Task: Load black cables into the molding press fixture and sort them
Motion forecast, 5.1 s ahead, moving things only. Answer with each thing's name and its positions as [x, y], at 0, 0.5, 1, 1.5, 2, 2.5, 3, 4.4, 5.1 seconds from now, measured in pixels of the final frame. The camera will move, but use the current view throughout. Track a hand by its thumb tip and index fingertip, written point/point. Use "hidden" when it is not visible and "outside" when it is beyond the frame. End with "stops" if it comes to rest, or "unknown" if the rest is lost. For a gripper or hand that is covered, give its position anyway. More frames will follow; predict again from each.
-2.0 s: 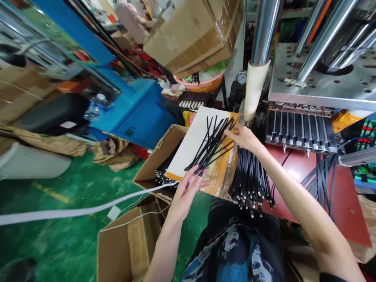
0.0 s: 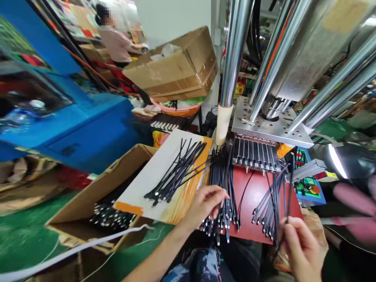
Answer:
pair of flat black cables: hidden [249, 227] [243, 213] [241, 196] [243, 157] [241, 151] stops
left hand: [227, 190]/[227, 199] [248, 236]/[240, 249] [255, 192]/[253, 199] [255, 179]/[247, 183] [240, 140]/[239, 139] [233, 165]/[240, 159] [238, 171]/[244, 160] [226, 180]/[221, 186] [254, 198]/[248, 206]
right hand: [281, 226]/[279, 224] [248, 227]/[244, 224] [247, 212]/[239, 208] [239, 197]/[244, 210] [244, 158]/[248, 168] [239, 143]/[242, 150] [242, 144]/[243, 144] [248, 196]/[250, 204] [264, 209]/[265, 219]

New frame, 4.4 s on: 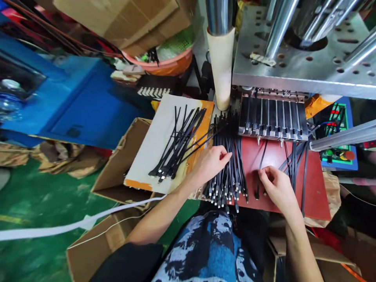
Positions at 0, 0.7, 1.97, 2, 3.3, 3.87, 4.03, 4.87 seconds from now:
pair of flat black cables: hidden hidden [278, 189] [278, 190] [261, 153] [261, 117] [262, 117] [265, 119]
left hand: [231, 154]/[227, 160] [266, 176]/[257, 182] [275, 196]/[268, 205] [274, 197]/[269, 206] [259, 111]/[258, 116] [253, 137]/[264, 129] [258, 140]/[265, 128] [266, 107]/[265, 100]
right hand: [258, 169]/[260, 177] [276, 181]/[276, 189] [277, 185]/[275, 177] [277, 185]/[274, 178] [260, 180]/[269, 193] [262, 104]/[265, 112] [263, 106]/[262, 106] [274, 97]/[268, 94]

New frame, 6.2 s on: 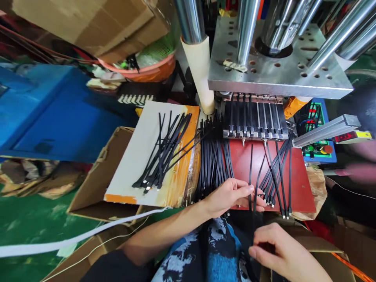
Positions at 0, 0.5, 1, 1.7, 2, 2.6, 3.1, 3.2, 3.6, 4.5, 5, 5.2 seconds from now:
pair of flat black cables: [253, 200] [268, 203] [290, 203] [259, 153] [269, 114] [271, 116] [269, 118] [268, 119] [264, 119] [274, 115] stops
pair of flat black cables: hidden hidden hidden hidden hidden hidden hidden hidden hidden [247, 198] [265, 195] [263, 194]
left hand: [259, 188]/[262, 198] [263, 195]/[262, 174] [270, 187]/[276, 184] [259, 114]/[255, 120] [251, 113]/[253, 102] [262, 149]/[264, 130] [264, 125]/[262, 109] [262, 119]/[262, 106] unknown
right hand: [256, 250]/[261, 252] [257, 193]/[253, 199] [262, 198]/[259, 195] [253, 186]/[258, 195] [264, 116]/[266, 125] [263, 113]/[264, 111] [267, 112]/[261, 104] [266, 106]/[261, 103] [274, 102]/[266, 98] [249, 210]/[253, 217] [260, 190]/[257, 202] [260, 194]/[253, 196]

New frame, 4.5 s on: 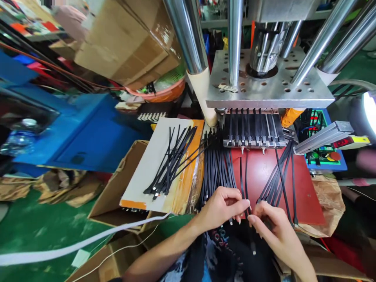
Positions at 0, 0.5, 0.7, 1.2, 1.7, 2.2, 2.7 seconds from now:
pair of flat black cables: [246, 204] [264, 202] [260, 200] [256, 193] [256, 161] [273, 130] [275, 127]
left hand: [253, 203]/[243, 217] [266, 197]/[264, 184] [269, 177]/[269, 183] [275, 190]/[267, 185] [264, 127]/[257, 134] [266, 142]/[272, 130] [275, 154]/[276, 139]
right hand: [247, 216]/[253, 225] [258, 196]/[257, 209] [259, 201]/[252, 203] [260, 188]/[257, 197] [252, 192]/[259, 203] [268, 123]/[274, 129] [270, 122]/[270, 116]

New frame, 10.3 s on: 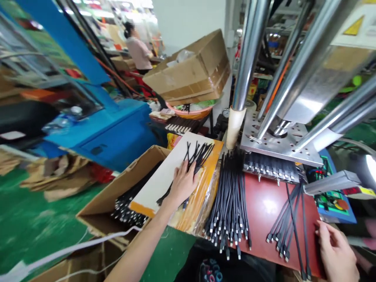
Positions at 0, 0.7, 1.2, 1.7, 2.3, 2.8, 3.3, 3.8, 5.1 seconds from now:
pair of flat black cables: [254, 162] [254, 162] [254, 162] [254, 162] [254, 162] [254, 162] [254, 162] [254, 162] [265, 242]
pair of flat black cables: [265, 164] [265, 164] [265, 164] [265, 164] [265, 164] [265, 164] [265, 164] [265, 164] [277, 244]
pair of flat black cables: [277, 167] [277, 167] [277, 167] [277, 167] [277, 167] [277, 167] [277, 167] [277, 167] [288, 248]
pair of flat black cables: [288, 169] [288, 169] [288, 169] [288, 169] [288, 169] [288, 169] [288, 169] [288, 169] [303, 257]
left hand: [196, 173]/[195, 162] [252, 174]/[257, 161] [259, 176]/[262, 162] [258, 174]/[262, 162] [241, 174]/[245, 173] [242, 176]/[245, 170] [242, 178]/[245, 169] [242, 178]/[244, 169] outside/[301, 274]

